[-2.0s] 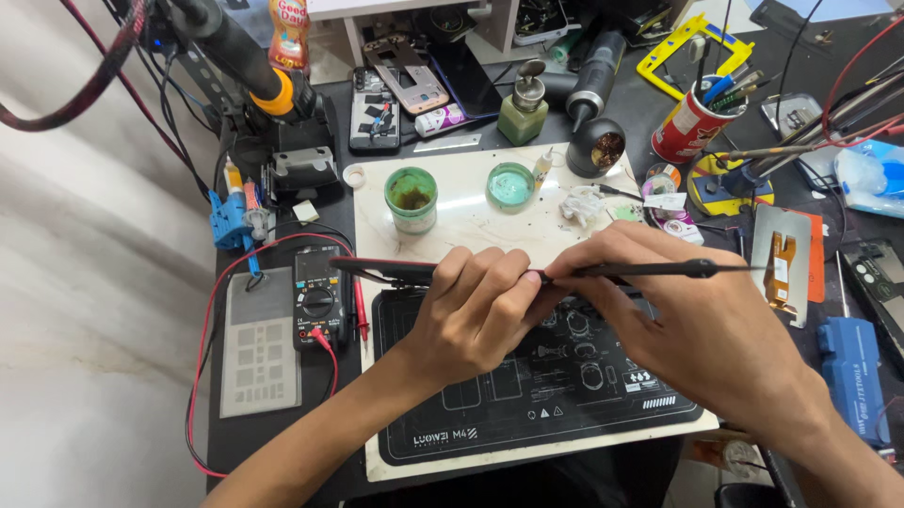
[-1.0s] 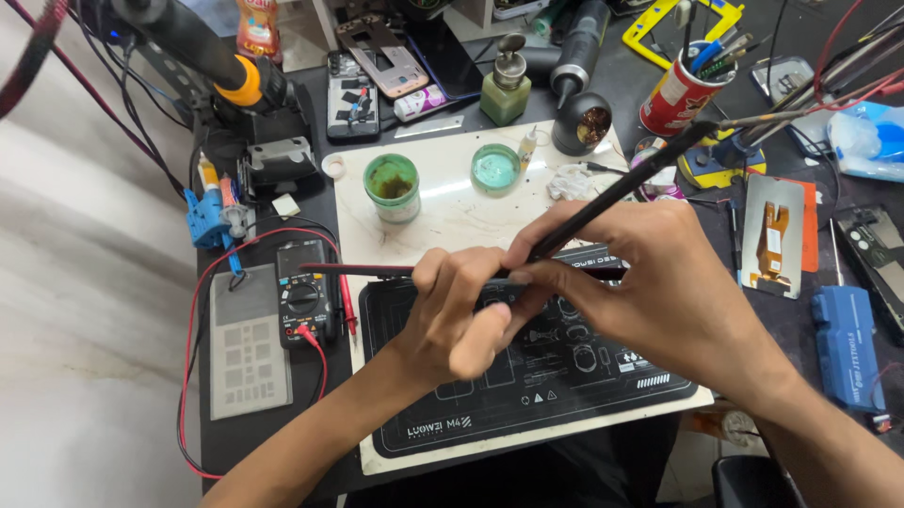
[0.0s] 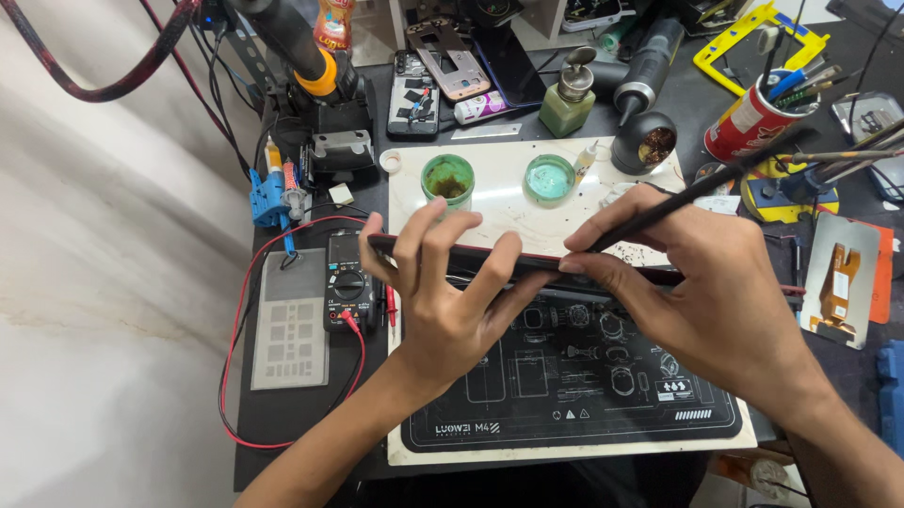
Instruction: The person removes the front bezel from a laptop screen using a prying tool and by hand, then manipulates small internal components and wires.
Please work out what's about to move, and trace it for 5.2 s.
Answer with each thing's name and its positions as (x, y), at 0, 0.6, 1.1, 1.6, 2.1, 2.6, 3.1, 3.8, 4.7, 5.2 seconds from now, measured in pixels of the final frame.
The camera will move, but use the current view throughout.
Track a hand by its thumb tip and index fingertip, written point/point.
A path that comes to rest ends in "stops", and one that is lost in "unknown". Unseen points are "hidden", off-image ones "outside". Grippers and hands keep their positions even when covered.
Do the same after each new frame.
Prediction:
black prying tool: (692, 193) (650, 169) (605, 173) (486, 145) (440, 147) (421, 134) (492, 228) outside (790, 277) (790, 277)
black Acer screen bezel: (565, 278) (553, 279) (540, 276) (625, 286) (605, 289) (609, 288) (625, 290) (566, 270) (574, 291) (578, 253)
laptop screen in red lid: (551, 261) (532, 265) (503, 260) (636, 279) (611, 275) (614, 274) (627, 276) (561, 262) (564, 265) (571, 243)
left hand: (545, 278)/(515, 245) (535, 282)/(493, 239) (497, 273)/(425, 229) (487, 272)/(391, 229) (479, 267)/(387, 227) (488, 276)/(394, 233) (485, 268)/(376, 223) (482, 264)/(394, 230) (479, 254)/(411, 252) (477, 243)/(415, 224)
right hand: (578, 268)/(589, 241) (540, 260)/(547, 233) (502, 259)/(513, 228) (413, 244)/(414, 215) (381, 245)/(387, 221) (376, 244)/(373, 223) (434, 259)/(424, 234) (871, 213)/(878, 198) (696, 327)/(716, 286) (677, 290)/(697, 279)

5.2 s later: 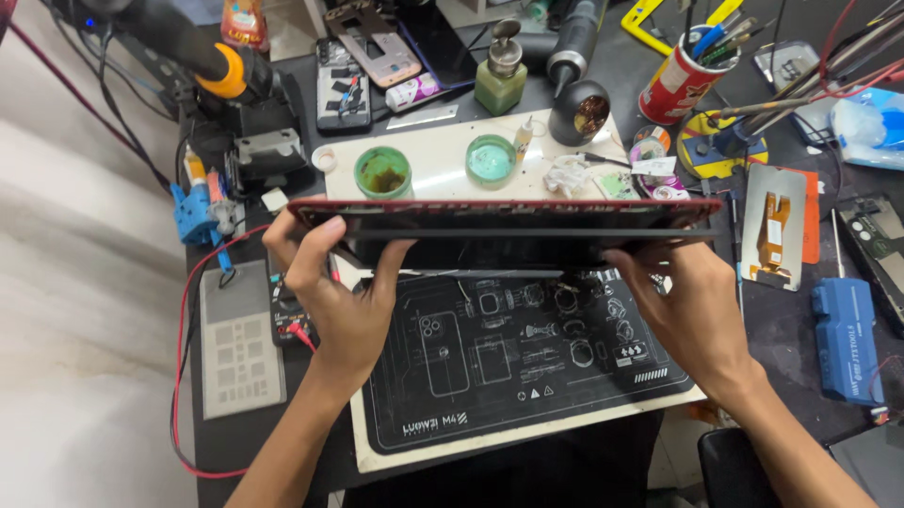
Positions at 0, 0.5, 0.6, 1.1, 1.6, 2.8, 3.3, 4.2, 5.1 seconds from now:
black Acer screen bezel: (508, 236) (503, 261) (498, 272) (484, 316) (481, 289) (491, 271) (488, 279) (488, 287) (481, 289)
laptop screen in red lid: (506, 226) (498, 255) (493, 266) (483, 313) (480, 285) (488, 273) stops
left hand: (409, 240)/(331, 230) (433, 223)/(383, 162) (440, 235)/(392, 179) (424, 285)/(378, 236) (425, 254)/(373, 205) (549, 367)/(572, 326) (527, 374)/(545, 327) (475, 385)/(444, 326) (379, 388)/(397, 371)
right hand: (611, 257)/(628, 244) (610, 270)/(638, 280) (601, 277)/(629, 286) (582, 305)/(615, 316) (585, 271)/(605, 278) (610, 289)/(614, 283) (608, 292)/(610, 287) (603, 296)/(607, 288) (601, 298)/(607, 299)

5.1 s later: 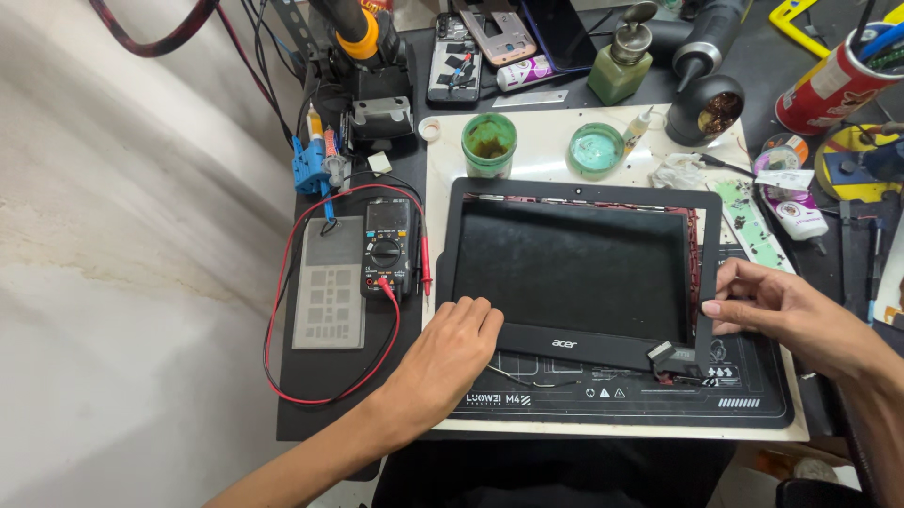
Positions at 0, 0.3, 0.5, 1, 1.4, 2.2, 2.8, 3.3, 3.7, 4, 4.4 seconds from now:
black Acer screen bezel: (576, 274) (578, 270) (582, 267) (602, 223) (627, 261) outside outside outside outside outside outside
left hand: (461, 351)/(482, 339) (462, 354)/(491, 330) (474, 345)/(500, 324) (473, 306)/(496, 273) (482, 242)/(516, 213) (735, 314)/(750, 330) outside outside outside outside outside
right hand: (708, 308)/(715, 309) (715, 308)/(720, 311) (715, 305)/(720, 309) (757, 284)/(738, 271) (872, 291)/(811, 281) outside outside outside outside outside outside

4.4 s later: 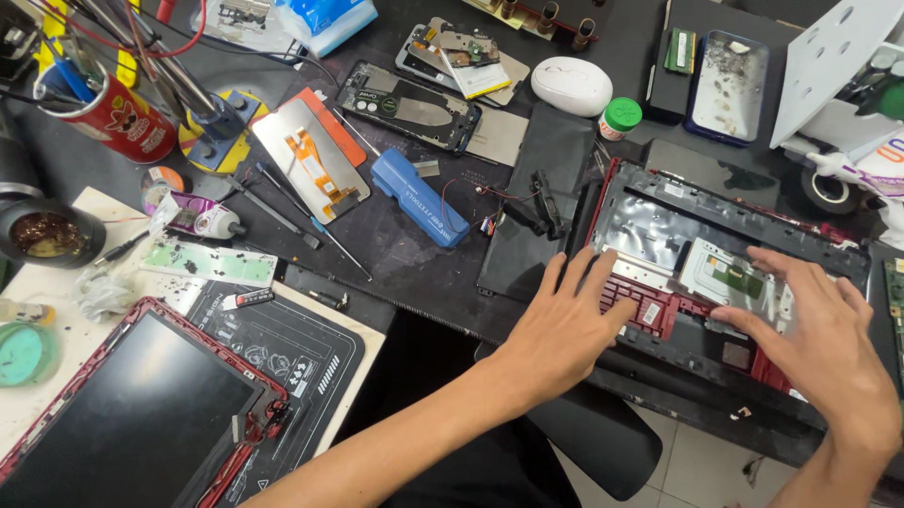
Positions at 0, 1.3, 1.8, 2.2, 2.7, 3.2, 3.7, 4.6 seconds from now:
laptop screen in red lid: (134, 421) (134, 421) (134, 421) (134, 421) (134, 421) (155, 478) (140, 468) (110, 482)
left hand: (608, 333)/(624, 301) (274, 473)/(253, 419) outside/(97, 497) outside/(93, 500) outside outside outside outside
right hand: (721, 318)/(762, 257) (522, 278)/(525, 259) (321, 366)/(311, 349) (289, 402)/(270, 390) (300, 453)/(262, 419) (280, 449)/(261, 437) (251, 435)/(243, 421) (287, 275)/(285, 253)

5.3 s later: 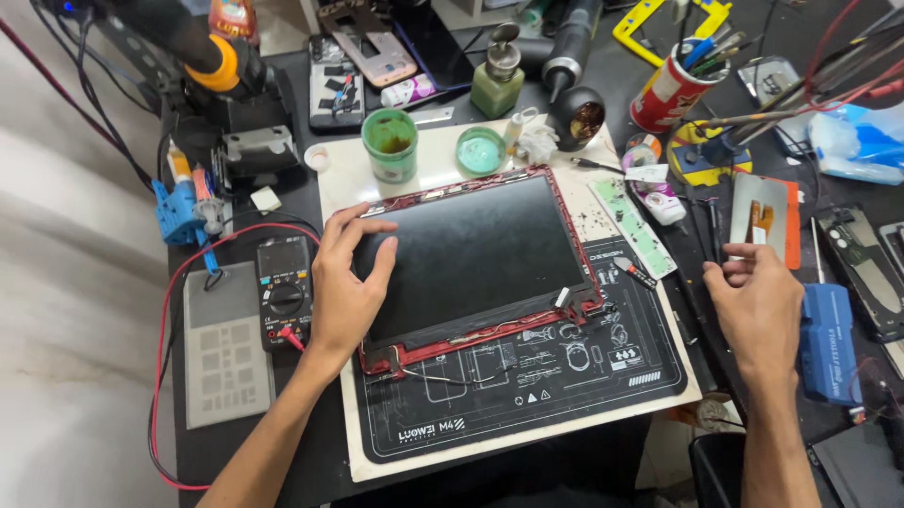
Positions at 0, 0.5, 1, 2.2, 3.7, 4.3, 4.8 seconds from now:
thin precision screwdriver: (716, 247) hidden hidden hidden (284, 322) (311, 338) (310, 341)
left hand: (392, 243)/(389, 229) (370, 243)/(367, 229) (369, 248)/(366, 234) (332, 296)/(339, 285) (348, 334)/(361, 314) (346, 336)/(368, 330) (367, 350)/(350, 317)
right hand: (710, 264)/(734, 251) (721, 261)/(735, 251) (698, 247)/(698, 260) unknown

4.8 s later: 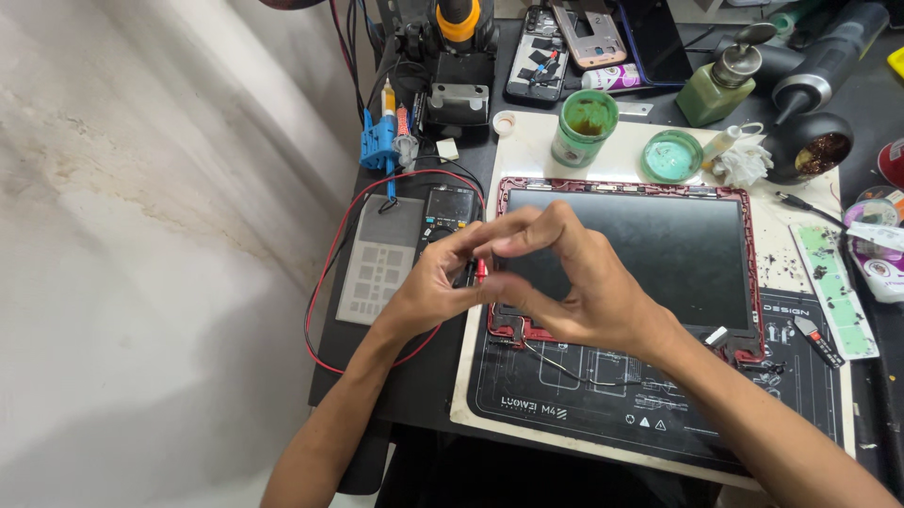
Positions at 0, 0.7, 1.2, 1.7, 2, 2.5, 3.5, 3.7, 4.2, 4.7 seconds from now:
left hand: (507, 299)/(501, 263) (504, 297)/(512, 257) (498, 292)/(504, 251) (493, 289)/(505, 244) (499, 303)/(505, 263) (501, 304)/(506, 276) (500, 293)/(508, 277) (497, 299)/(509, 266) (498, 297)/(497, 254) (503, 294)/(509, 276)
right hand: (497, 284)/(517, 249) (487, 299)/(506, 262) (493, 284)/(500, 254) (491, 291)/(502, 253) (496, 286)/(503, 257) (491, 292)/(500, 268) (485, 294)/(493, 254) (479, 304)/(488, 263) (485, 294)/(497, 260) (485, 293)/(496, 258)

